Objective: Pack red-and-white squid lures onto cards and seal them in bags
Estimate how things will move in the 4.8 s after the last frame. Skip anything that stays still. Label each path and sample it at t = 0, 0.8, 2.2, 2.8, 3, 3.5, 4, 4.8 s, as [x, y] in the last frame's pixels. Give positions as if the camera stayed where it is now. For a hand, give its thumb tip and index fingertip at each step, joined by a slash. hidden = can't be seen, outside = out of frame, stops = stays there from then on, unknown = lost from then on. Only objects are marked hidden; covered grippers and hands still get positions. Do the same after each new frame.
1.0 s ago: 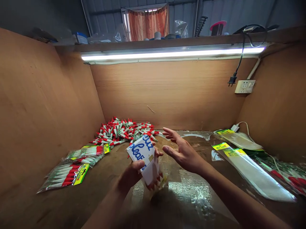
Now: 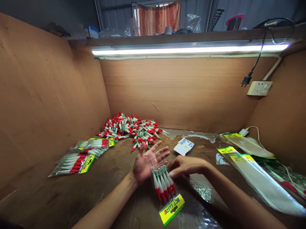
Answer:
filled lure bag with yellow header: [166, 193] [167, 165] [165, 178] [163, 179] [165, 188] [167, 197] [170, 174] [173, 193]
left hand: [145, 143]/[161, 142] [163, 157]/[161, 158] [164, 157]/[163, 159] [161, 152]/[163, 152] [164, 159]/[168, 153] [166, 161]/[168, 168] [155, 149]/[160, 151] [172, 164]/[172, 168]
right hand: [171, 174]/[174, 177] [165, 159]/[169, 163] [167, 151]/[169, 140] [171, 149]/[166, 144] [165, 155]/[160, 151] [168, 156]/[166, 158] [220, 128]/[215, 130] [177, 165]/[176, 169]

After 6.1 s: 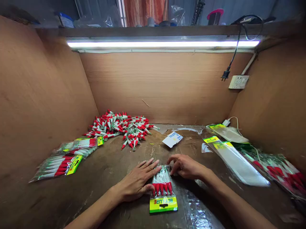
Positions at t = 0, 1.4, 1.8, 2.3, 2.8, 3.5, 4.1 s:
white cardboard sleeve with blue lettering: [173, 139] [153, 155] [153, 158] [156, 156] [156, 165] [151, 169] [159, 168]
filled lure bag with yellow header: [163, 189] [81, 145] stops
left hand: [156, 190]/[163, 169] [156, 172]/[150, 145] [153, 174]/[152, 151] [153, 159]/[154, 153] [154, 164]/[155, 157] [156, 174]/[154, 155] [158, 181]/[159, 158]
right hand: [179, 171]/[170, 176] [162, 143]/[164, 136] [128, 121]/[128, 120] [120, 122]/[121, 122] [114, 129]/[115, 127] [114, 127]/[116, 124] [157, 148]/[158, 149]

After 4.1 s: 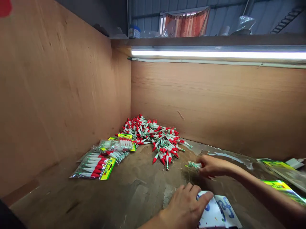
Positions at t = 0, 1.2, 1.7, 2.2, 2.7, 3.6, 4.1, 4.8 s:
red-and-white squid lure: hidden hidden hidden hidden hidden hidden [179, 113] [216, 160]
red-and-white squid lure: [195, 165] [210, 179] stops
red-and-white squid lure: [197, 167] [214, 188] stops
left hand: outside/[212, 194] [211, 209]/[214, 199] [209, 209]/[213, 198] [210, 216]/[213, 198] [211, 211]/[216, 199] [212, 212]/[214, 201] [208, 210]/[215, 198] outside/[218, 197]
right hand: [202, 174]/[203, 176] [172, 131]/[173, 129] [173, 125]/[173, 124] [168, 127]/[167, 127] [189, 138]/[189, 138] [161, 123]/[160, 124] [185, 117]/[182, 118] [226, 165]/[220, 166]

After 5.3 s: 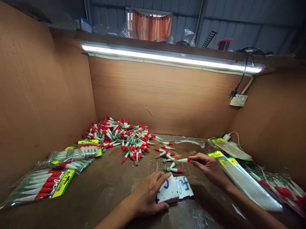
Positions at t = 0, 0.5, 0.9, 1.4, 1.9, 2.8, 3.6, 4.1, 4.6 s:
white cardboard sleeve with blue lettering: [174, 189] [180, 186] [181, 184] [180, 193] [181, 197] [185, 194] [183, 196] [178, 196] [173, 197]
red-and-white squid lure: [182, 160] [187, 182] [188, 182] [187, 193] [185, 205] stops
red-and-white squid lure: hidden hidden hidden hidden [167, 146] [188, 188] [184, 199] stops
red-and-white squid lure: hidden hidden hidden hidden hidden hidden [166, 148] [171, 150] [160, 167]
left hand: [166, 210]/[172, 175] [168, 205]/[174, 173] [167, 203]/[174, 173] [173, 219]/[180, 180] [171, 222]/[178, 180] [169, 215]/[174, 175] [170, 219]/[175, 175] [174, 216]/[174, 173] [160, 167]/[162, 161]
right hand: [192, 160]/[189, 159] [198, 184]/[193, 182] [198, 182]/[194, 185] [189, 204]/[187, 207] [171, 150]/[169, 149] [195, 191]/[194, 193] [165, 151]/[166, 151] [170, 146]/[169, 144] [166, 169]/[164, 171]

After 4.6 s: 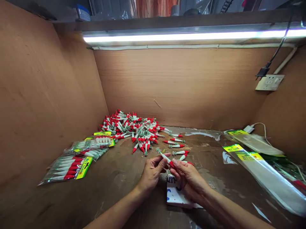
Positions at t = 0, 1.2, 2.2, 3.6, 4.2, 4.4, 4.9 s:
white cardboard sleeve with blue lettering: [179, 194] [179, 194] [179, 194] [179, 194] [192, 192] [189, 189] [189, 191]
red-and-white squid lure: [167, 159] [167, 157] [168, 155] [172, 153] [194, 182] [191, 184] [192, 185]
left hand: [167, 160]/[170, 154] [167, 160]/[173, 156] [166, 160]/[168, 163] [167, 159]/[168, 161] [179, 208]/[182, 169] [178, 208]/[181, 168] [181, 210]/[181, 167]
right hand: [173, 161]/[171, 163] [174, 162]/[171, 160] [173, 161]/[171, 159] [178, 158]/[174, 156] [203, 187]/[199, 186] [194, 190]/[191, 190] [186, 153]/[183, 153]

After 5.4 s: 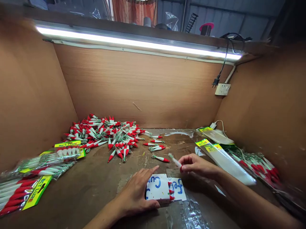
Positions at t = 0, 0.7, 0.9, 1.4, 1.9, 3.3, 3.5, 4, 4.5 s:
white cardboard sleeve with blue lettering: [164, 188] [162, 187] [162, 186] [163, 182] [165, 181] [167, 186] [166, 189] stops
empty clear bag with yellow header: hidden hidden hidden hidden [229, 162] hidden [234, 162] [153, 174] [153, 187]
red-and-white squid lure: [176, 163] [167, 179] [170, 178] [170, 178] [170, 178] [170, 178] [170, 178] [170, 178] hidden
red-and-white squid lure: [163, 159] [163, 159] [161, 158] [173, 154] [180, 159] [172, 175] [172, 175] hidden hidden
left hand: [156, 208]/[158, 168] [156, 207]/[158, 166] [157, 207]/[158, 167] [157, 202]/[159, 166] [155, 198]/[157, 162] [156, 194]/[157, 166] [155, 186]/[154, 161] [151, 169]/[149, 172] [151, 171]/[149, 173]
right hand: [183, 169]/[179, 169] [169, 177]/[165, 179] [165, 162]/[165, 161] [178, 159]/[173, 160] [186, 163]/[183, 168] unknown

